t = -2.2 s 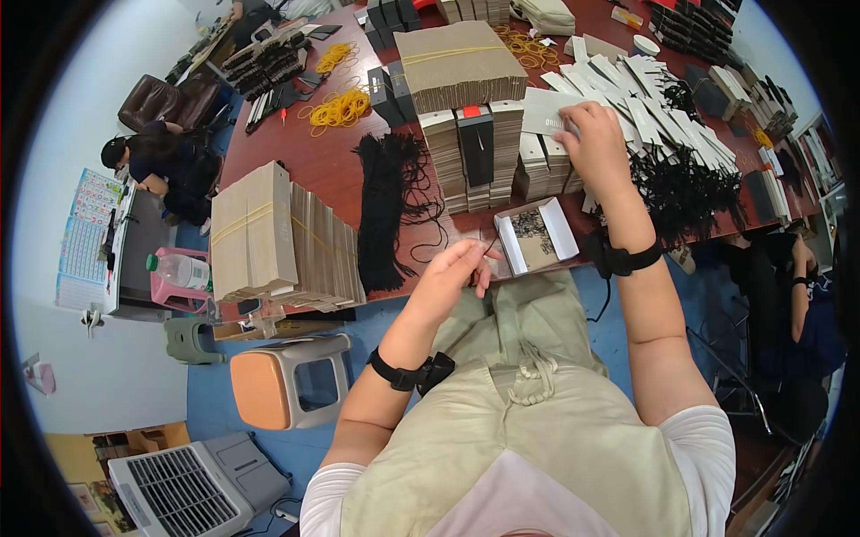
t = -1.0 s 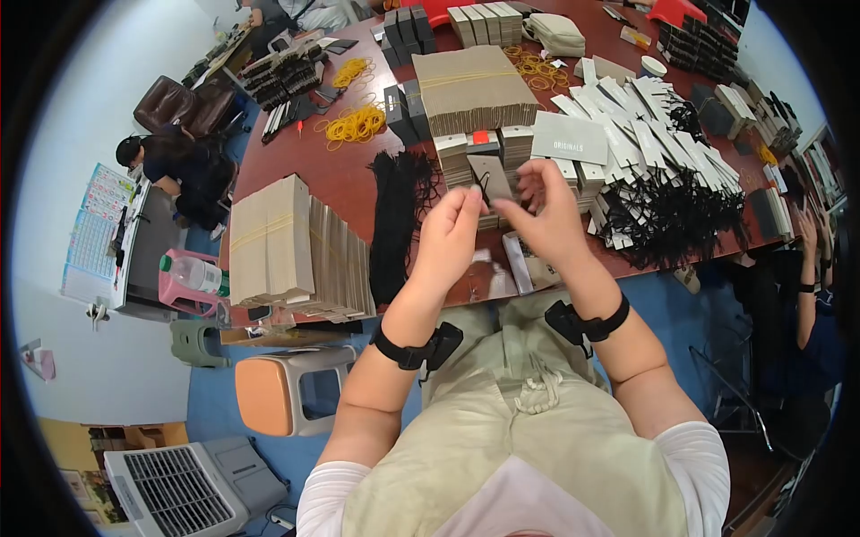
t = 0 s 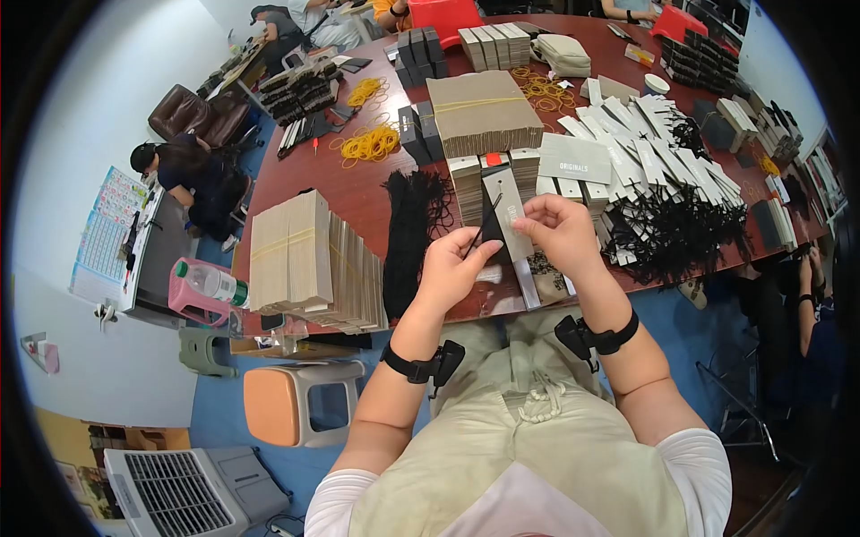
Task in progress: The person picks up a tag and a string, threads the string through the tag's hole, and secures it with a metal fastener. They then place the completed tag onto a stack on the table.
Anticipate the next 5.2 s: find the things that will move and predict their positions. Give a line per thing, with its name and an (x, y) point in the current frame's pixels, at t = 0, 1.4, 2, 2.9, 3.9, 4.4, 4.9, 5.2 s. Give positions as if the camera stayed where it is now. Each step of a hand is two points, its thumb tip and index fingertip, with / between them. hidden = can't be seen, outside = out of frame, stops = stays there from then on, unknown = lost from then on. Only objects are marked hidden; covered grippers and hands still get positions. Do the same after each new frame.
grey paper hang tag: (508, 215) (482, 243) (487, 244) (467, 298) (480, 286) (475, 291) (660, 165) (715, 178)
black string loop: (484, 223) (485, 237) (489, 236) (479, 263) (496, 264) (502, 269) (691, 212) (726, 207)
left hand: (493, 246)/(493, 238) (479, 256)/(488, 261) (470, 263)/(483, 261) (472, 264)/(466, 239) (496, 301)/(486, 267) (489, 287)/(491, 252) (465, 276)/(461, 254) (452, 272)/(452, 263)
right hand: (516, 222)/(522, 215) (506, 237)/(504, 223) (521, 194)/(511, 201) (485, 266)/(470, 250) (510, 241)/(502, 228) (524, 252)/(513, 232) (690, 191)/(688, 189) (723, 198)/(725, 198)

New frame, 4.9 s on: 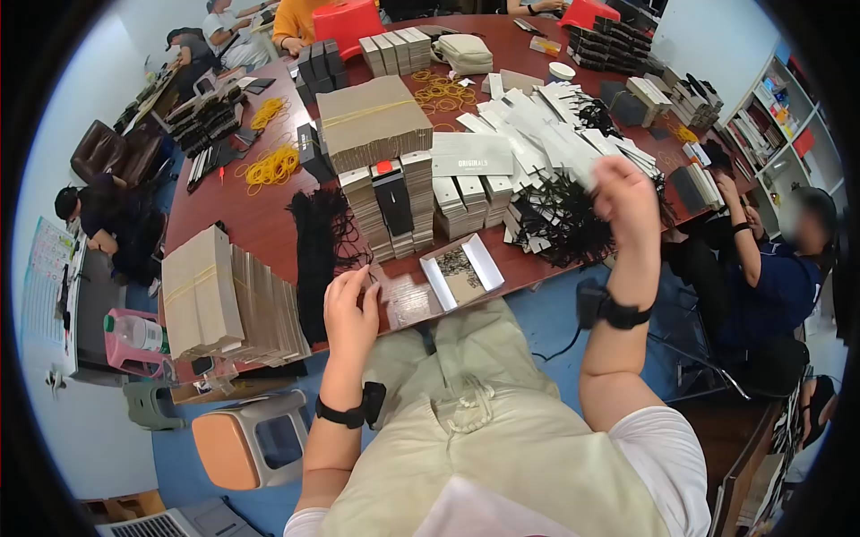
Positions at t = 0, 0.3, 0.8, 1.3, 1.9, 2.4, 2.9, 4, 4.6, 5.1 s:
grey paper hang tag: (562, 148) (625, 153) (599, 147) hidden hidden hidden hidden hidden hidden hidden
black string loop: (601, 189) (640, 179) (634, 169) hidden hidden hidden hidden hidden hidden hidden
black string loop: hidden hidden (366, 281) (383, 272) (390, 264) (411, 283) (358, 283) (400, 280) stops
left hand: (374, 290)/(366, 268) (361, 288)/(361, 279) (375, 292)/(365, 291) (371, 268)/(371, 266) (363, 267)/(367, 269) (398, 273)/(418, 277) (328, 264)/(324, 252) (392, 277)/(394, 274) (397, 281)/(386, 267) (396, 273)/(402, 277)
right hand: (597, 168)/(594, 167) (636, 171)/(638, 171) (627, 165)/(635, 160) (415, 282)/(402, 249) (431, 245)/(419, 242) (433, 289)/(418, 290) (466, 284)/(453, 281) (402, 275)/(401, 272) (403, 266)/(401, 267) (409, 267)/(406, 267)

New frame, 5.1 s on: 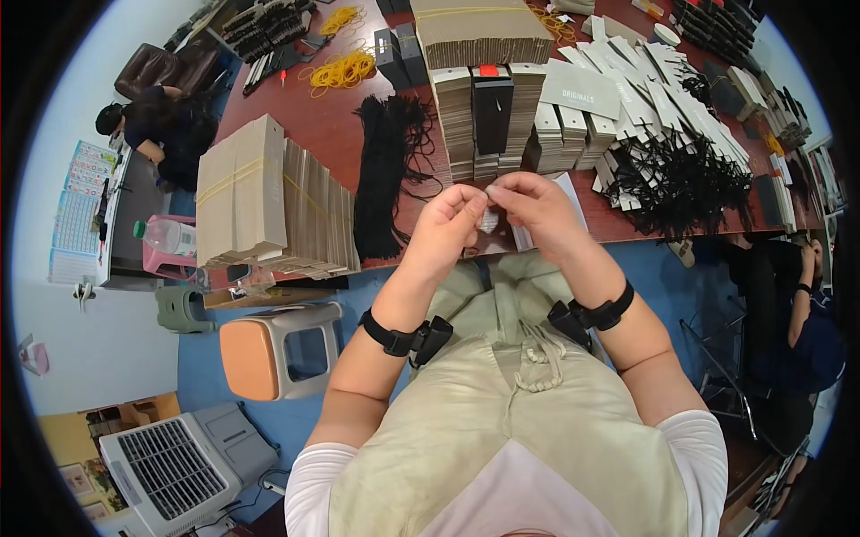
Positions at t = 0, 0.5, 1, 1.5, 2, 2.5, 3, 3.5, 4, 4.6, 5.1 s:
black string loop: (488, 204) (486, 218) (486, 215) (490, 212) (493, 205) (489, 205) (485, 222) (497, 196) (503, 194) (517, 186) (529, 182)
small metal safety pin: hidden hidden (540, 194) (507, 197) (494, 199) (488, 198) (495, 212) (487, 204) stops
left hand: (480, 196)/(485, 202) (483, 206)/(486, 213) (484, 208)/(487, 213) (484, 211)/(487, 213) (483, 208)/(486, 213) (482, 209)/(487, 213) (468, 222)/(464, 225) (479, 199)/(477, 196) (484, 212)/(478, 205) (481, 220)/(481, 210) (476, 196)/(482, 199)
right hand: (496, 192)/(492, 192) (534, 212)/(538, 207) (542, 194)/(538, 185) (517, 187)/(511, 191) (501, 195)/(492, 193) (495, 200)/(486, 192) (503, 209)/(499, 204) (494, 208)/(495, 204) (497, 204)/(498, 201) (500, 204)/(507, 195) (497, 203)/(500, 200)

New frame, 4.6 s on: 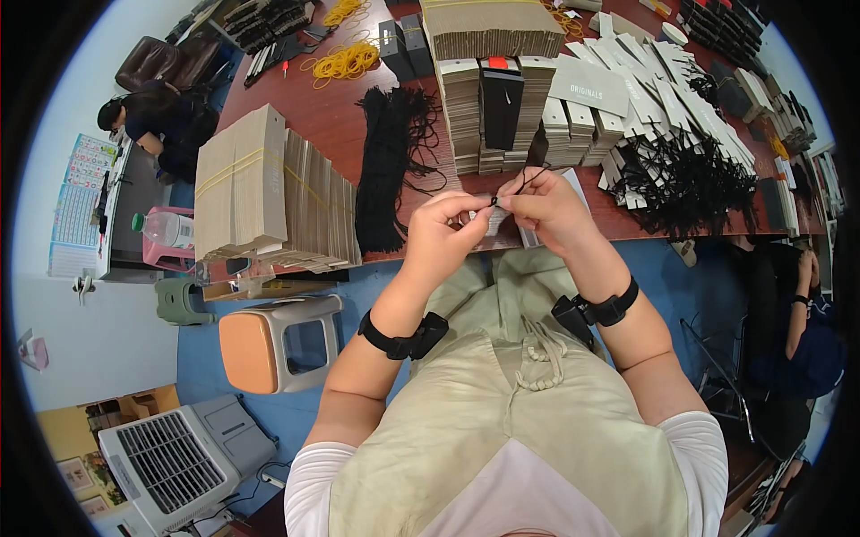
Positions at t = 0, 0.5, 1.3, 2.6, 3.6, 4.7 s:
black string loop: (524, 181) (536, 178) (500, 199) (492, 209) (484, 199) (490, 127)
grey paper hang tag: hidden hidden hidden hidden (603, 69) (517, 114)
left hand: (486, 215)/(486, 205) (482, 190)/(487, 194) (487, 192)/(488, 199) (483, 198)/(477, 194) (478, 190)/(488, 200) (476, 144)/(479, 153)
right hand: (506, 199)/(513, 191) (503, 199)/(506, 195) (511, 193)/(506, 192) (527, 214)/(527, 206) (614, 95)/(623, 79) (515, 124)/(537, 115)

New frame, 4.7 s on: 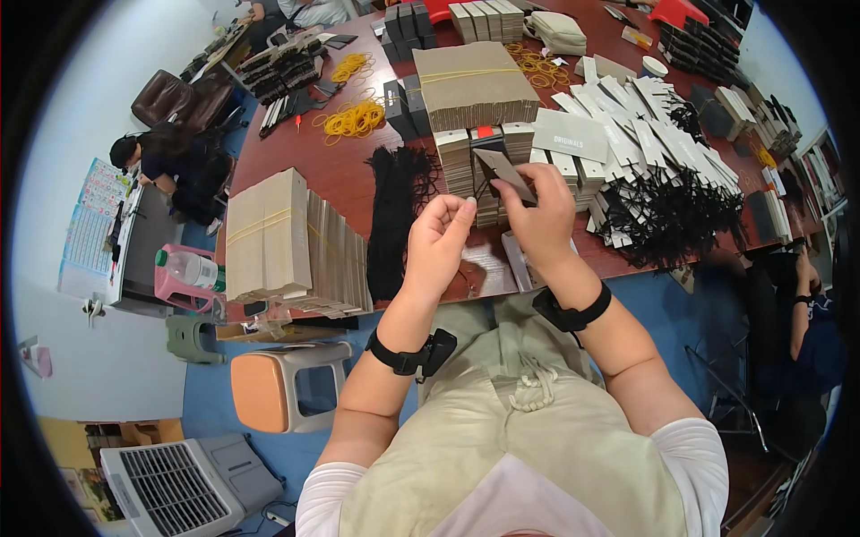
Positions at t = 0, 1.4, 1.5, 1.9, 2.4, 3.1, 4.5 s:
black string loop: (481, 188) (482, 201) (481, 201) (487, 212) (484, 211) (483, 223) (500, 261)
grey paper hang tag: (504, 175) (478, 218) (475, 218) (478, 222) (489, 216) (483, 266) (478, 280)
left hand: (470, 204)/(472, 211) (471, 229)/(478, 231) (470, 231)/(478, 232) (464, 231)/(472, 232) (445, 231)/(452, 211) (475, 260)/(468, 222) (494, 275)/(495, 242)
right hand: (503, 184)/(521, 175) (489, 184)/(485, 188) (485, 185)/(483, 191) (498, 183)/(498, 188) (536, 178)/(513, 160) (483, 218)/(475, 215) (508, 257)/(547, 263)

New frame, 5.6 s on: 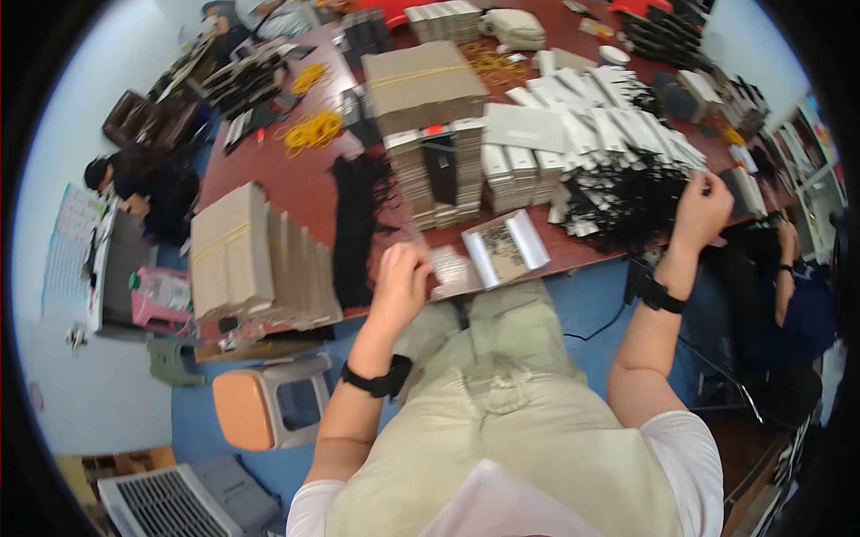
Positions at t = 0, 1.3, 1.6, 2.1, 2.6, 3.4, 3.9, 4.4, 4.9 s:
black string loop: hidden (397, 239) (436, 247) (451, 265) (431, 260) (431, 233) (442, 245) (442, 272) (448, 264)
left hand: (427, 265)/(424, 263) (383, 237)/(395, 249) (420, 235)/(428, 237) (422, 239)/(427, 235) (415, 248)/(415, 240) (422, 239)/(429, 235) (436, 247)/(442, 248) (437, 243)/(442, 246) (443, 244)/(447, 247)
right hand: (697, 169)/(705, 174) (465, 294)/(462, 289) (447, 246)/(443, 236) (464, 237)/(465, 231) (448, 247)/(447, 243) (433, 241)/(426, 232) (446, 235)/(441, 228) (496, 252)/(497, 246) (466, 238)/(475, 229)

